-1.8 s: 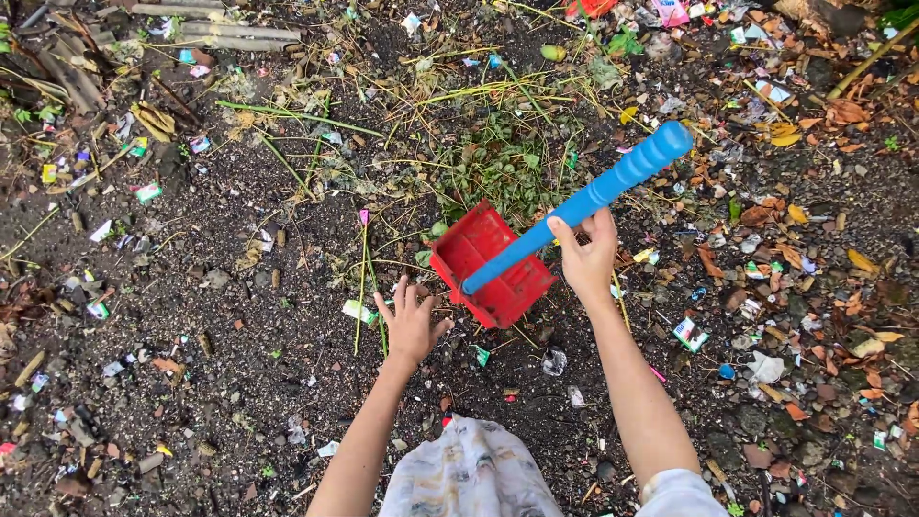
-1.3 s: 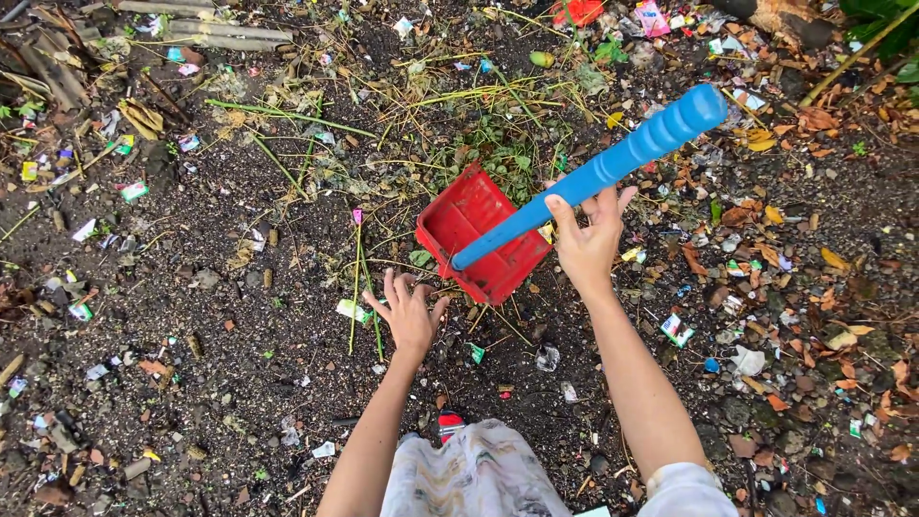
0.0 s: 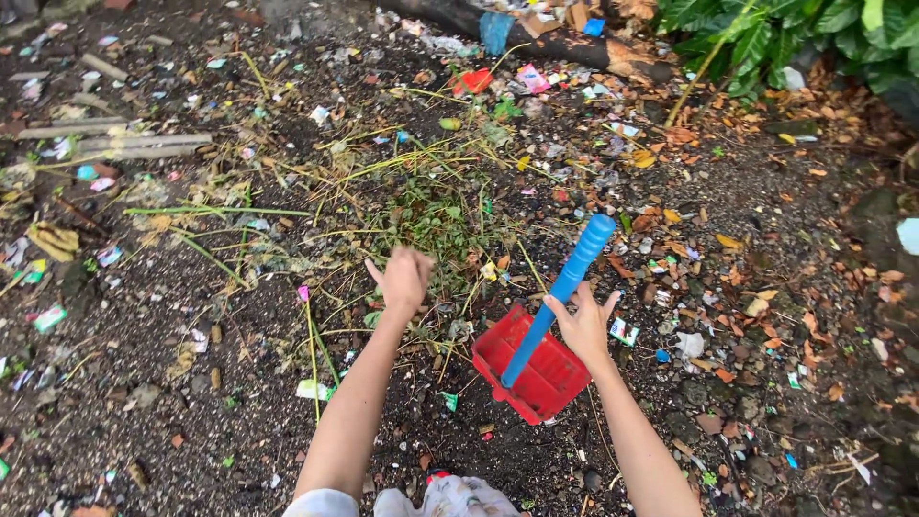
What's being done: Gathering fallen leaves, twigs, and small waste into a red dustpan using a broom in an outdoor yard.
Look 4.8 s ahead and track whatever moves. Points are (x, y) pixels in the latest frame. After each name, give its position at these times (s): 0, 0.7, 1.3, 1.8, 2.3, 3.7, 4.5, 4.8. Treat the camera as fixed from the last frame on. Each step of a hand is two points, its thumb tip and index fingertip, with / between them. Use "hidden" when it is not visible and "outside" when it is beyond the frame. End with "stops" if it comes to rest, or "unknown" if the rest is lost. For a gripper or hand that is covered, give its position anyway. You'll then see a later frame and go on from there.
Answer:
red dustpan with blue handle: (530, 355) (539, 334) (546, 370) (593, 446) outside outside outside outside
left hand: (416, 265)/(424, 273) (431, 294)/(427, 261) (466, 343)/(469, 329) (510, 382)/(519, 372) (548, 431)/(558, 422) outside outside outside
right hand: (546, 296)/(566, 288) (562, 302)/(580, 284) (564, 350)/(576, 336) (618, 435)/(636, 427) (665, 506)/(691, 496) outside outside outside

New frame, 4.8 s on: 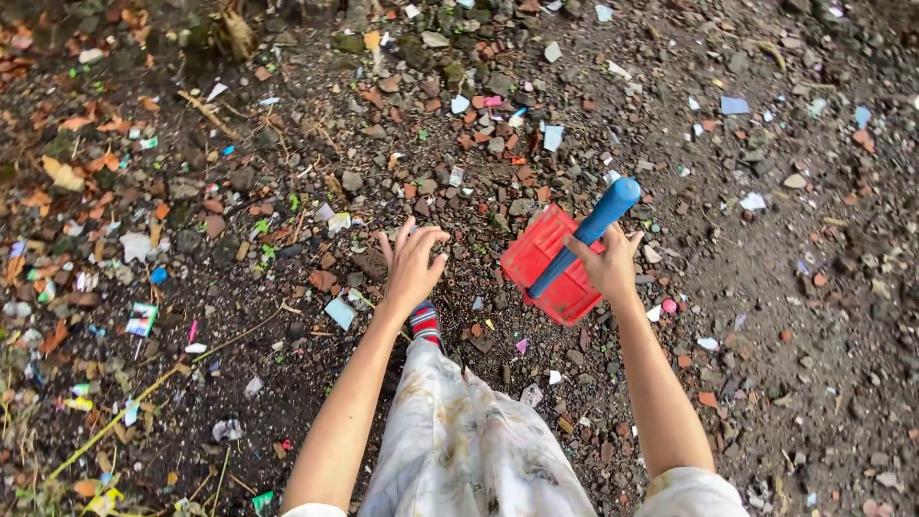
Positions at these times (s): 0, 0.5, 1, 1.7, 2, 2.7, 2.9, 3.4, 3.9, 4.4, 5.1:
red dustpan with blue handle: (559, 263) (604, 239) (651, 154) (669, 98) (694, 94) (817, 64) (850, 68) (867, 88) (878, 32) outside outside
left hand: (441, 260)/(444, 241) (494, 222)/(501, 204) (552, 136)/(562, 120) (594, 84)/(604, 70) (610, 70)/(620, 56) (748, 50)/(759, 37) (763, 53)/(772, 41) (780, 36)/(789, 26) outside outside outside
right hand: (567, 240)/(581, 237) (617, 229)/(630, 218) (656, 152)/(673, 142) (679, 103)/(695, 101) (700, 88)/(718, 82) (853, 63)/(868, 59) (864, 71)/(883, 63) (885, 78)/(898, 83) (913, 19)/outside outside outside

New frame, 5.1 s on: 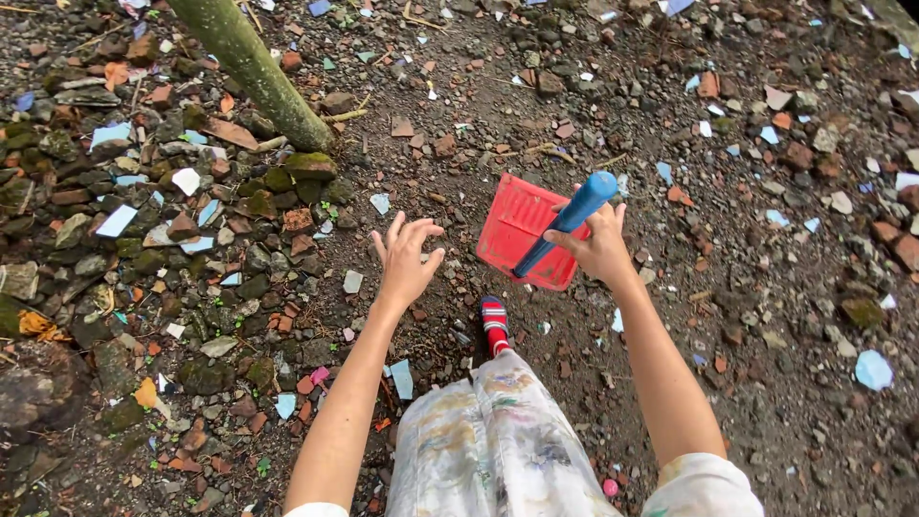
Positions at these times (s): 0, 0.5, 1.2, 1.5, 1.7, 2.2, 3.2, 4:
red dustpan with blue handle: (534, 233) (525, 166) (521, 78) (502, 55) (478, 45) (395, 30) outside outside
left hand: (442, 253)/(440, 236) (448, 179)/(443, 162) (443, 125)/(437, 110) (425, 101)/(420, 87) (404, 79)/(399, 67) (330, 48)/(326, 34) outside outside
right hand: (547, 240)/(557, 217) (534, 144)/(545, 132) (520, 83)/(531, 75) (505, 68)/(509, 54) (483, 48)/(492, 35) (397, 3)/outside outside outside

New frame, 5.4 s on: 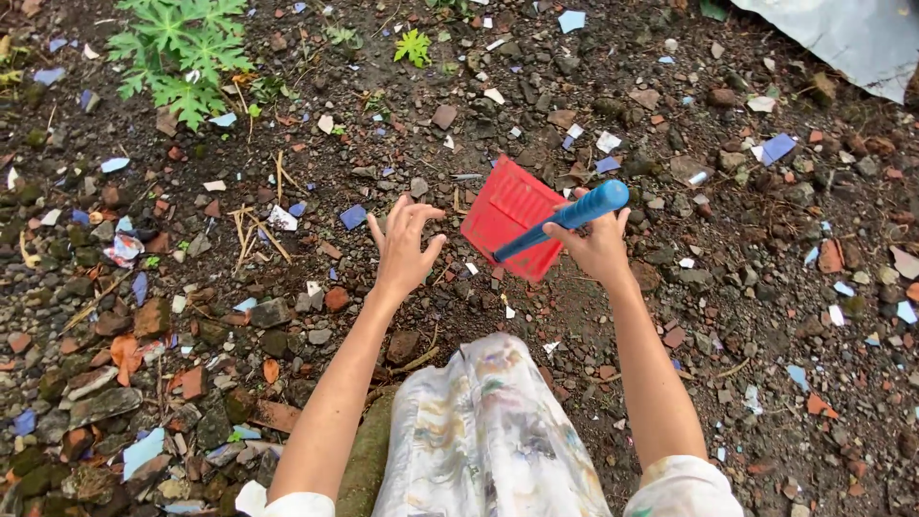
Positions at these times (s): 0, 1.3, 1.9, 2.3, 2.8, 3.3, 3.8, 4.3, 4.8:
red dustpan with blue handle: (518, 221) (436, 49) (450, 32) (464, 18) outside outside outside outside outside
left hand: (443, 238)/(440, 217) (367, 89)/(358, 69) (371, 41)/(365, 19) (377, 11)/outside outside outside outside outside outside
right hand: (546, 231)/(558, 216) (448, 40)/(460, 35) (448, 9)/(465, 12) outside outside outside outside outside outside

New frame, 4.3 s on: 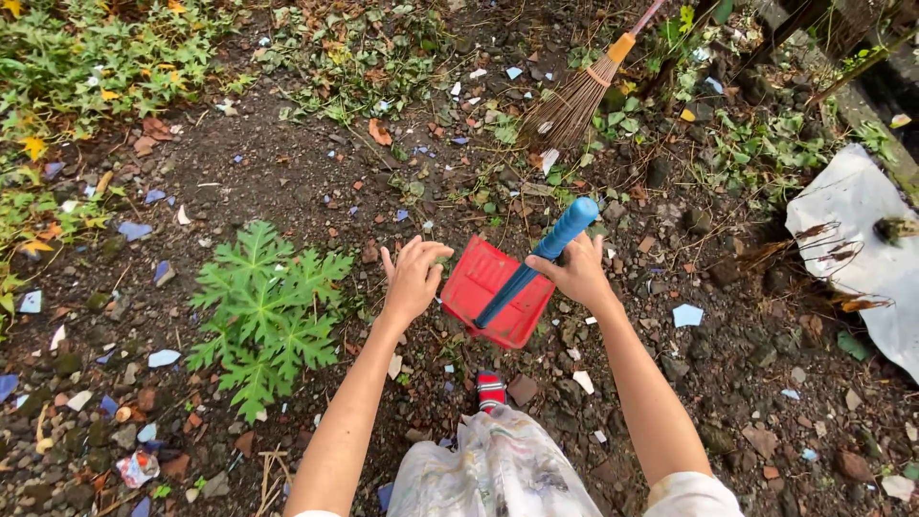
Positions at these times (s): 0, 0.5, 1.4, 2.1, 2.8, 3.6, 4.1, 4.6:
red dustpan with blue handle: (501, 292) (539, 246) (483, 179) (463, 81) (482, 56) outside outside outside
left hand: (439, 263)/(449, 260) (516, 224)/(517, 207) (507, 172)/(509, 134) (477, 79)/(471, 59) (482, 44)/(479, 23) outside outside outside
right hand: (529, 264)/(547, 261) (568, 196)/(584, 201) (571, 160)/(577, 154) (543, 94)/(553, 95) (559, 65)/(571, 57) (614, 8)/outside (613, 6)/outside outside

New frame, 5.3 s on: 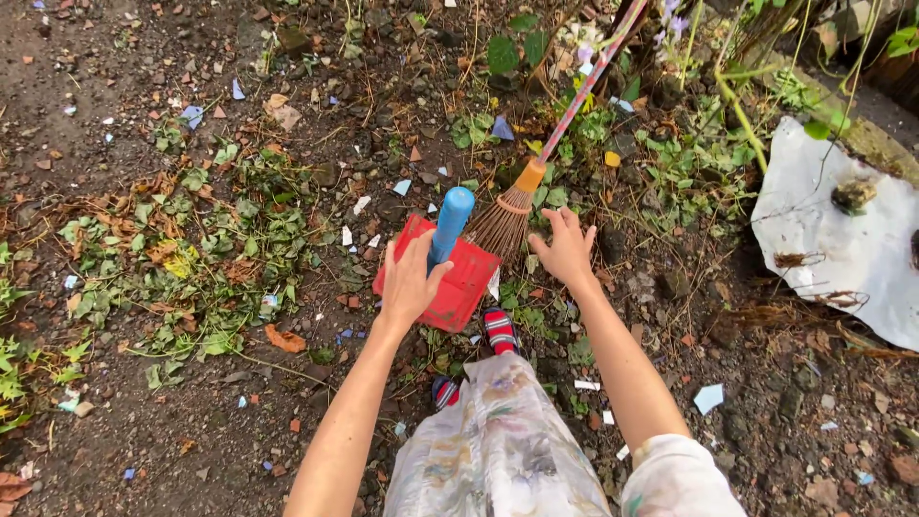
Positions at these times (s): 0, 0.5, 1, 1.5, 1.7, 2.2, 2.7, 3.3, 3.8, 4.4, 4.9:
red dustpan with blue handle: (438, 271) (450, 209) (476, 148) (479, 137) (478, 138) (455, 154) (429, 188) (376, 231) (309, 303) (261, 363) (271, 354)
stick broom with red patterned handle: (550, 148) (550, 148) (550, 148) (550, 148) (568, 129) (562, 128) (552, 148) (499, 193) (468, 197) (438, 216) (442, 220)
left hand: (451, 260)/(433, 228) (464, 196)/(448, 166) (502, 119)/(486, 86) (505, 96)/(487, 61) (508, 92)/(489, 55) (493, 105)/(472, 66) (457, 138)/(431, 99) (390, 204)/(363, 175) (330, 289)/(303, 273) (296, 342)/(265, 326) (300, 342)/(269, 325)
right hand: (531, 237)/(546, 210) (539, 168)/(558, 133) (565, 85)/(591, 42) (579, 45)/(618, 6) (582, 38)/(615, 9) (577, 42)/(592, 21) (564, 71)/(590, 53) (472, 186)/(479, 177) (422, 204)/(435, 199) (378, 239)/(381, 230) (384, 244)/(388, 234)

